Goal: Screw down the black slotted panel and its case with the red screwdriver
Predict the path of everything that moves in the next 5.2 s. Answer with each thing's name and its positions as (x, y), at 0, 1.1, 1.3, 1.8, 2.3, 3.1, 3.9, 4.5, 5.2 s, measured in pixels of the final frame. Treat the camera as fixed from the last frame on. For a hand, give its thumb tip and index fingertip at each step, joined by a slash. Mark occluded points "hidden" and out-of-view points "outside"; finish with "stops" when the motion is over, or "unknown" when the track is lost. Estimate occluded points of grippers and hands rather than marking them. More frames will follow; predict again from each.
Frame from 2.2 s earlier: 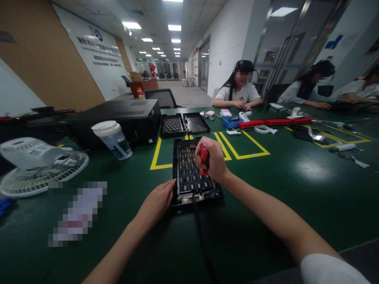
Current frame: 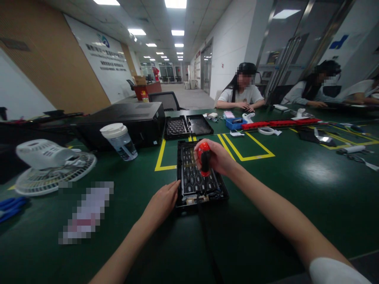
right hand: (209, 141)/(197, 150) (202, 147)/(203, 160) (203, 149)/(202, 164) (204, 147)/(202, 161) (207, 146)/(203, 158) (209, 143)/(204, 153) (212, 143)/(207, 152) (205, 141)/(200, 151) (211, 139)/(202, 146)

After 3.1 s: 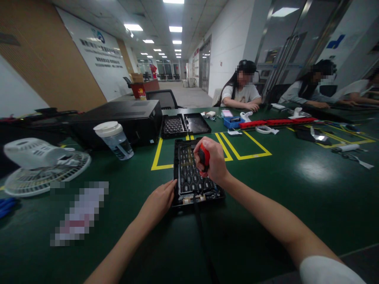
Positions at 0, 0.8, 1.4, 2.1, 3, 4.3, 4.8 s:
right hand: (204, 142)/(199, 152) (208, 141)/(203, 152) (200, 140)/(195, 150) (207, 138)/(197, 145) (198, 147)/(199, 158) (197, 147)/(195, 159) (202, 142)/(198, 152)

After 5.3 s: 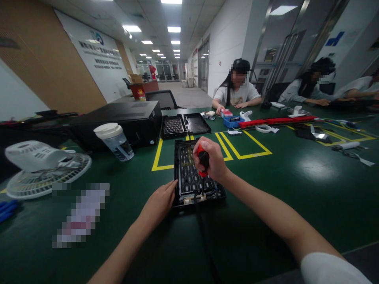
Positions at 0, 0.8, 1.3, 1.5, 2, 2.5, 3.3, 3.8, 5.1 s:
right hand: (202, 142)/(198, 152) (204, 141)/(201, 151) (207, 141)/(203, 151) (204, 141)/(202, 149) (203, 140)/(200, 147) (208, 138)/(197, 148) (195, 139)/(192, 151) (192, 142)/(194, 160) (199, 142)/(196, 155)

